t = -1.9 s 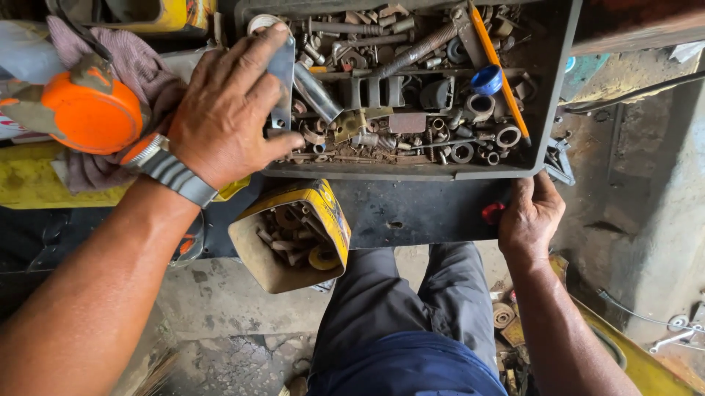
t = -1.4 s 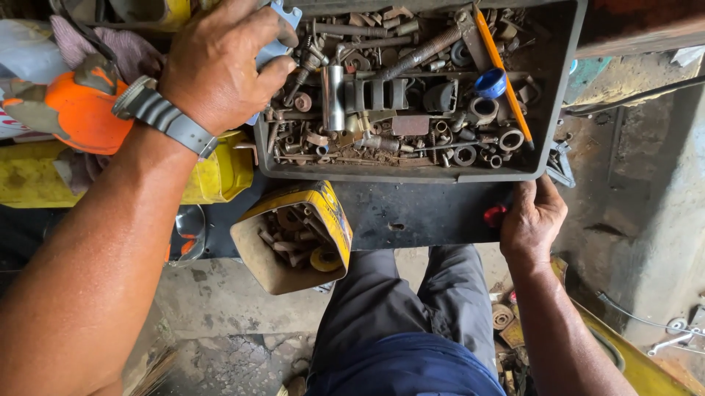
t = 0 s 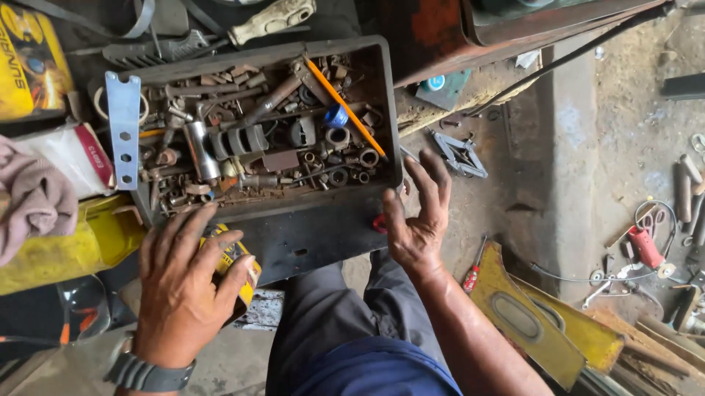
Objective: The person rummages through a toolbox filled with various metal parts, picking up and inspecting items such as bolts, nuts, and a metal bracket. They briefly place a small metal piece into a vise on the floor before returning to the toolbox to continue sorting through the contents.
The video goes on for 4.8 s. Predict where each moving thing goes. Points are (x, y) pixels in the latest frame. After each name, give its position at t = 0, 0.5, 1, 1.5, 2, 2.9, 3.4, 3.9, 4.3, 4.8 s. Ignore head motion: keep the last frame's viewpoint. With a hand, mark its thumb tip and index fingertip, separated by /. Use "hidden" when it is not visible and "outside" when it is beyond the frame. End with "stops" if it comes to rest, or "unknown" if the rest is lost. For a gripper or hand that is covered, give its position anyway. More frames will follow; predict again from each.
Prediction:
orange pencil: (345, 107) (347, 152) (286, 174) (275, 172) stops
blue plastic cap: (336, 116) (328, 157) (275, 137) stops
rusty flat spanner: (319, 90) (338, 114) (312, 156) (297, 162) stops
left hand: (250, 261)/(236, 241) (251, 252)/(241, 240) (250, 249)/(241, 236) stops
right hand: (390, 194)/(408, 163) (346, 192)/(352, 169) (292, 222)/(269, 206) (370, 177)/(368, 165) (362, 177)/(365, 165) (368, 215)/(363, 203) (376, 162)/(376, 155) (375, 169)/(377, 161) (374, 181)/(372, 185) (369, 171)/(371, 155)

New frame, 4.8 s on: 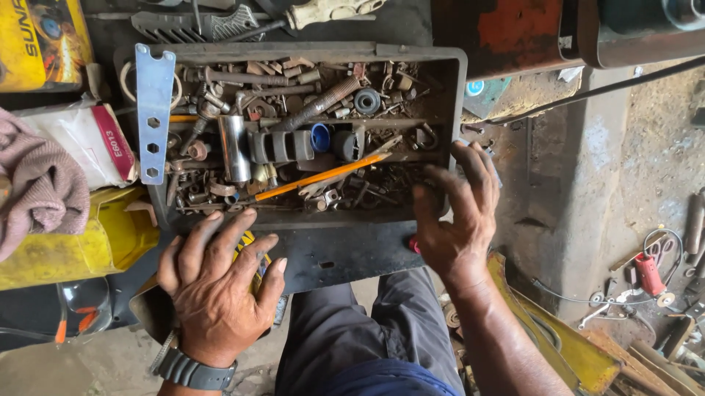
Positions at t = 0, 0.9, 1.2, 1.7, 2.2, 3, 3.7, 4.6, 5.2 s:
thick rusty metal rod: (322, 105) (322, 105) (322, 105) (322, 105) (322, 105) (322, 105) (366, 116) (422, 160) (421, 163)
long rusty bolt: (280, 91) (280, 91) (280, 91) (280, 91) (280, 91) (280, 91) (280, 91) (280, 91) (297, 95)
slim brownish screw: hidden hidden hidden (421, 93) (438, 130) hidden hidden hidden hidden
right hand: (419, 188)/(425, 171) (355, 187)/(368, 149) (422, 88)/(428, 75) (439, 101)/(443, 94) (445, 144)/(433, 123) (430, 114)/(433, 102) (404, 124)/(404, 111) (432, 195)/(448, 184) (322, 103)/(333, 89)

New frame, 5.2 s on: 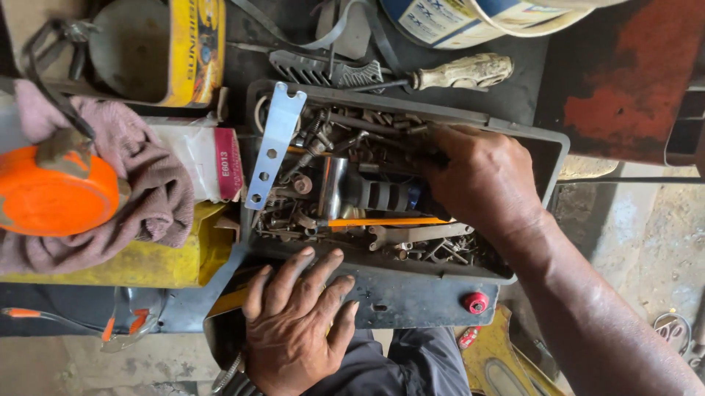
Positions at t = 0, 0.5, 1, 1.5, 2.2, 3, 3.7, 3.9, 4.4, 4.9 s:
long rusty bolt: (361, 124) (361, 124) (361, 124) (353, 123) (415, 140) (478, 364) outside outside outside outside
long rusty bolt: (391, 143) (491, 167) (496, 161) stops
left hand: (357, 305)/(350, 281) (356, 305)/(350, 280) (353, 304)/(348, 279) (356, 305)/(350, 283) (353, 307)/(348, 285) (348, 311)/(341, 284) outside outside outside outside
right hand: (417, 157)/(429, 146) (512, 184)/(519, 182) (522, 190)/(529, 182) (369, 128)/(382, 126) (430, 157)/(441, 148) outside/(467, 363) outside (524, 322)/(518, 302) (535, 253)/(502, 255) (536, 252)/(502, 254)

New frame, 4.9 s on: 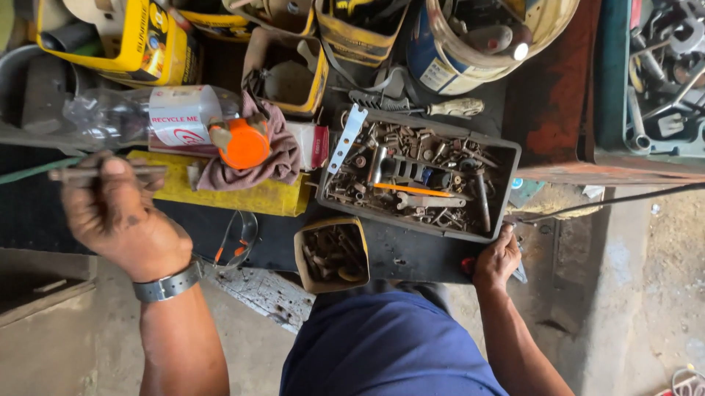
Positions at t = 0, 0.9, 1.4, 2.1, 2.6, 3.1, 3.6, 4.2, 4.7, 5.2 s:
square yellow tin of bolts: (332, 254) (332, 254) (386, 304) outside outside outside outside outside outside outside
long rusty bolt: (108, 172) (275, 261) hidden hidden hidden hidden hidden hidden hidden hidden
small yellow grinding disc: (350, 274) (350, 274) (393, 338) outside outside outside outside outside outside outside
left hand: (118, 167)/(112, 167) (281, 261)/(280, 260) (309, 283)/(334, 281) (461, 385)/(510, 388) (502, 395)/outside (450, 390)/outside (437, 372)/(460, 367) outside outside outside/(520, 386)
right hand: (512, 227)/(490, 233) (370, 274)/(376, 244) (412, 325)/(409, 314) outside outside outside outside outside outside outside

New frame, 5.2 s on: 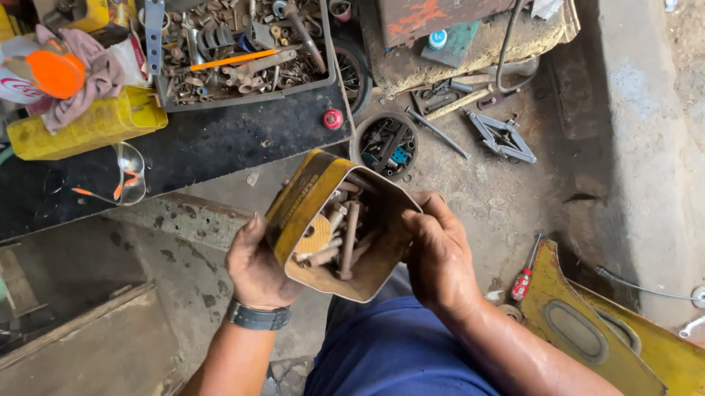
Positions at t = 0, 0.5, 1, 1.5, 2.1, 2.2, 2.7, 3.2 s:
square yellow tin of bolts: (342, 228) (328, 237) (315, 236) (329, 238) (324, 244) (324, 245) (330, 244) (337, 250)
small yellow grinding disc: (313, 234) (306, 231) (325, 214) (360, 217) (374, 223) (376, 224) (391, 230) (391, 241)
left hand: (254, 206)/(307, 194) (241, 224)/(307, 210) (237, 227)/(293, 200) (253, 232)/(298, 210) (243, 242)/(281, 207) (243, 243)/(279, 207) (241, 238)/(277, 218) (252, 241)/(277, 220)
right hand: (404, 213)/(395, 202) (392, 263)/(396, 223) (335, 306)/(344, 253) (337, 300)/(296, 280) (380, 290)/(363, 272) (387, 289)/(366, 268) (411, 273)/(412, 261) (411, 269)/(394, 220)

